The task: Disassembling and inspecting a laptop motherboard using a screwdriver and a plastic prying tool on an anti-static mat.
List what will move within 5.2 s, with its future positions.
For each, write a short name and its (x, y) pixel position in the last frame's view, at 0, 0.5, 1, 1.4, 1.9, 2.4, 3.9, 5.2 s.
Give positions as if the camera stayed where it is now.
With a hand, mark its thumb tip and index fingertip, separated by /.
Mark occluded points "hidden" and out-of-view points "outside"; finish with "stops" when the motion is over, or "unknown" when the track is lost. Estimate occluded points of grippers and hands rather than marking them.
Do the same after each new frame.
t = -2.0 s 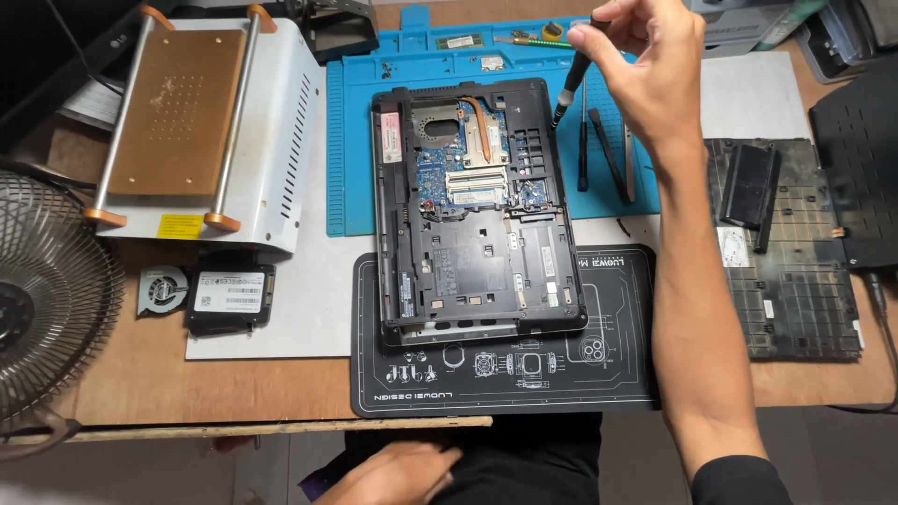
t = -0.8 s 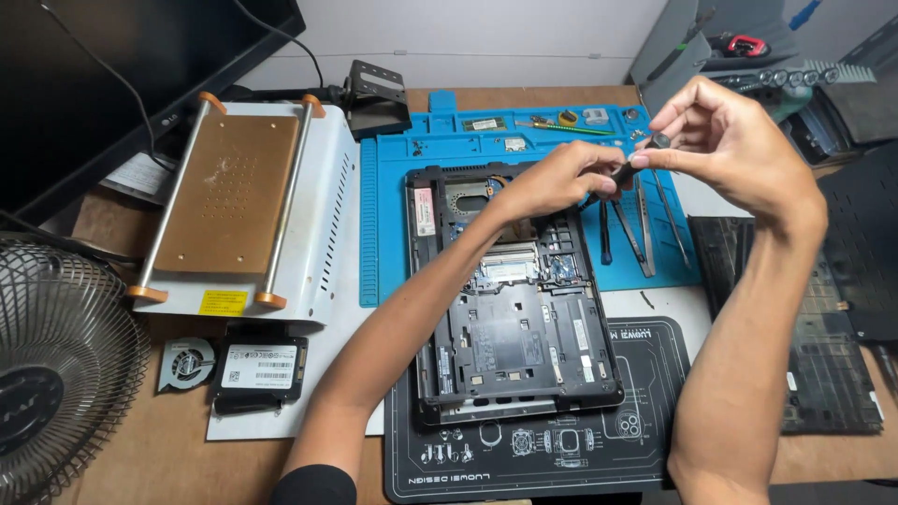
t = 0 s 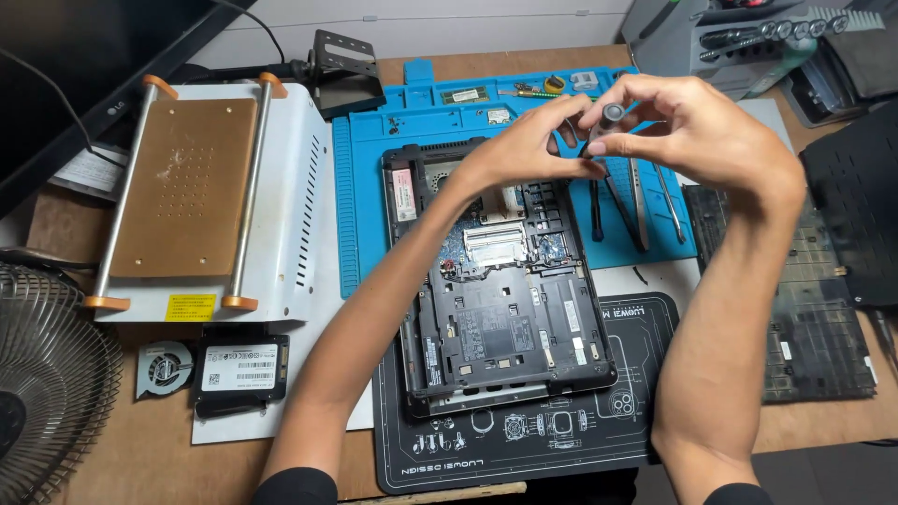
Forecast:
black precision screwdriver: (600, 132) (602, 132) (598, 156) (578, 149) (573, 145) stops
left hand: (606, 168)/(592, 143) (609, 171)/(592, 159) (605, 177)/(588, 159) (599, 162)/(608, 159) (609, 166)/(609, 144) (609, 165)/(595, 150) (586, 149)/(590, 154) (604, 169)/(588, 159)
right hand: (594, 147)/(590, 130) (577, 141)/(586, 132) (571, 127)/(585, 99) (557, 102)/(562, 92) (553, 95)/(558, 89) (558, 89)/(559, 94) stops

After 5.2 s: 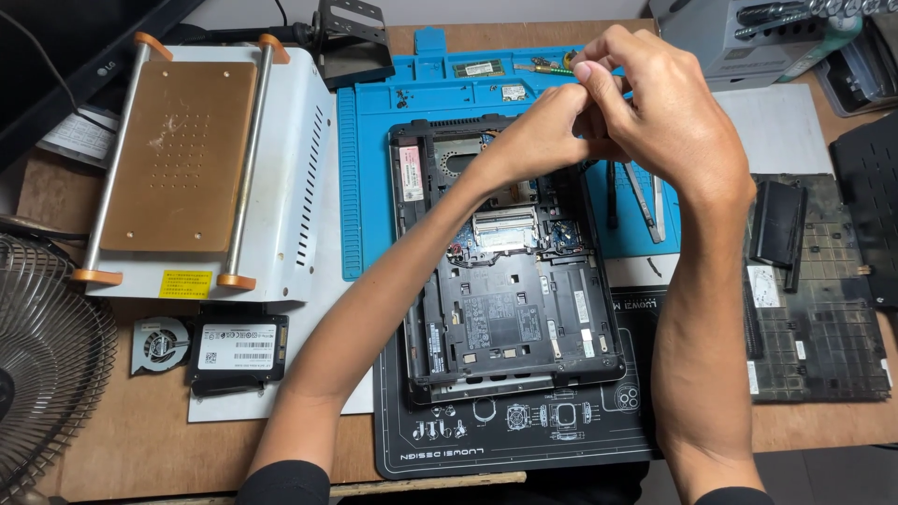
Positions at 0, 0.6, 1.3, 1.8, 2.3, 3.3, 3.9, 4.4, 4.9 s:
black precision screwdriver: (598, 123) (603, 143) (596, 130) (607, 143) (617, 144) (638, 118) (591, 137) (594, 140) (577, 141)
left hand: (631, 155)/(614, 143) (577, 176)/(572, 158) (594, 148)/(633, 110) (589, 179)/(588, 155) (573, 166)/(571, 161) (488, 62)/(491, 61) (465, 97)/(461, 100) (518, 88)/(508, 81) (556, 139)/(543, 146)
right hand: (588, 65)/(585, 74) (568, 80)/(573, 78) (575, 75)/(583, 80) (578, 90)/(594, 78) (590, 117)/(610, 101) (618, 78)/(640, 61) (552, 116)/(573, 97) (557, 122)/(577, 101) (546, 114)/(554, 102)

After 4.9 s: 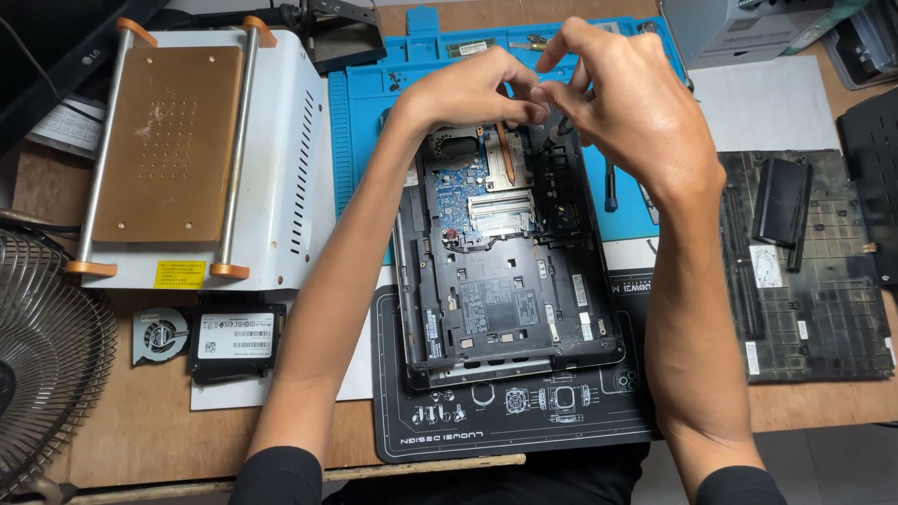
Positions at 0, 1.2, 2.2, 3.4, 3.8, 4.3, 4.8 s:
left hand: (551, 117)/(538, 125) (549, 136)/(557, 134) (559, 141)/(557, 139) (556, 141)/(561, 138) (556, 142)/(560, 139) (552, 142)/(561, 142) (557, 149)/(558, 146)
right hand: (540, 91)/(548, 77) (547, 75)/(554, 69) (539, 72)/(549, 69) (530, 75)/(546, 63) stops

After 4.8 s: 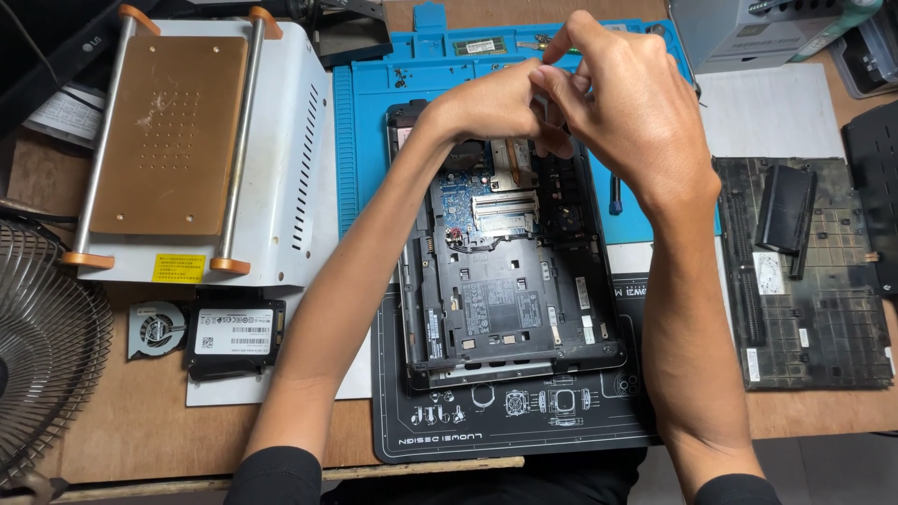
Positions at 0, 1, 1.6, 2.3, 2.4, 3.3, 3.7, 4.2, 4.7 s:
left hand: (567, 151)/(568, 148) (568, 146)/(579, 134) (563, 139)/(576, 132) (545, 123)/(584, 126) (547, 124)/(583, 127) (555, 138)/(585, 127) (582, 160)/(593, 124) (583, 154)/(598, 119) (582, 160)/(574, 140)
right hand: (539, 78)/(558, 60) (548, 63)/(573, 54) (552, 63)/(573, 55) (555, 64)/(570, 54) (556, 64)/(570, 54) (544, 69)/(567, 60) stops

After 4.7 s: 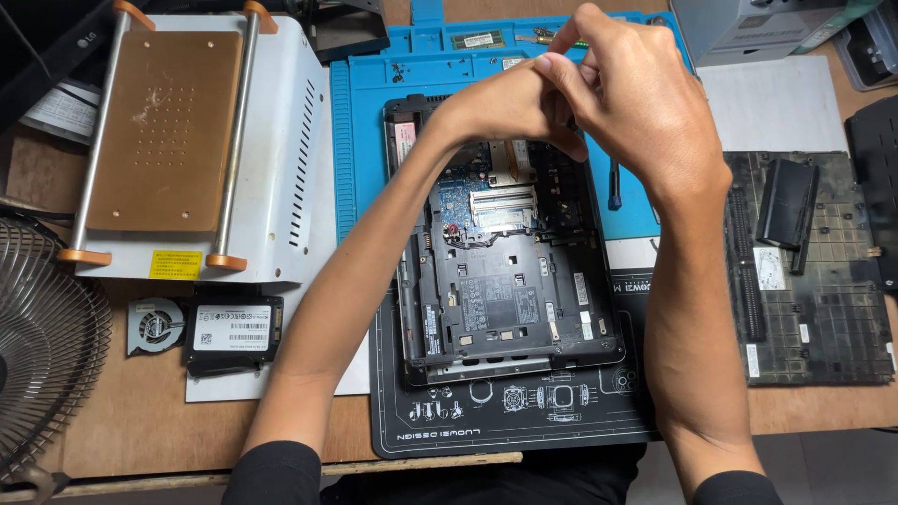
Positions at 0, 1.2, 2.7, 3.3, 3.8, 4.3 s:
left hand: (580, 155)/(572, 134) (567, 141)/(556, 140) (569, 142)/(569, 137) (571, 150)/(559, 141) (576, 153)/(570, 156) (573, 151)/(563, 150)
right hand: (541, 63)/(564, 58) (530, 71)/(554, 59) (536, 67)/(559, 57) (532, 68)/(556, 58) (531, 71)/(555, 59) (527, 75)/(553, 61)

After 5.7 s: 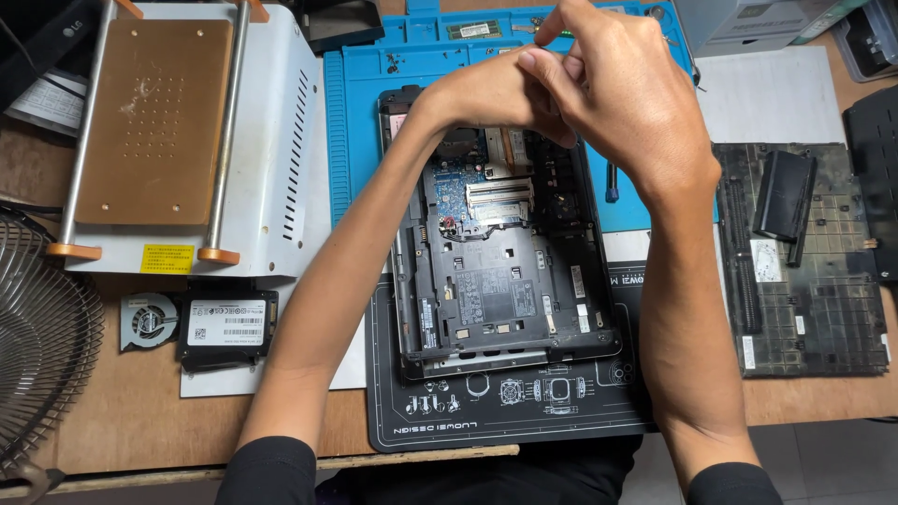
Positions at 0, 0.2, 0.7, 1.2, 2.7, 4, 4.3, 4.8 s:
left hand: (568, 138)/(558, 125) (559, 135)/(540, 129) (561, 137)/(544, 136) (564, 140)/(543, 125) (558, 132)/(545, 121) (567, 148)/(575, 134) (558, 128)/(579, 123) (555, 130)/(568, 125)

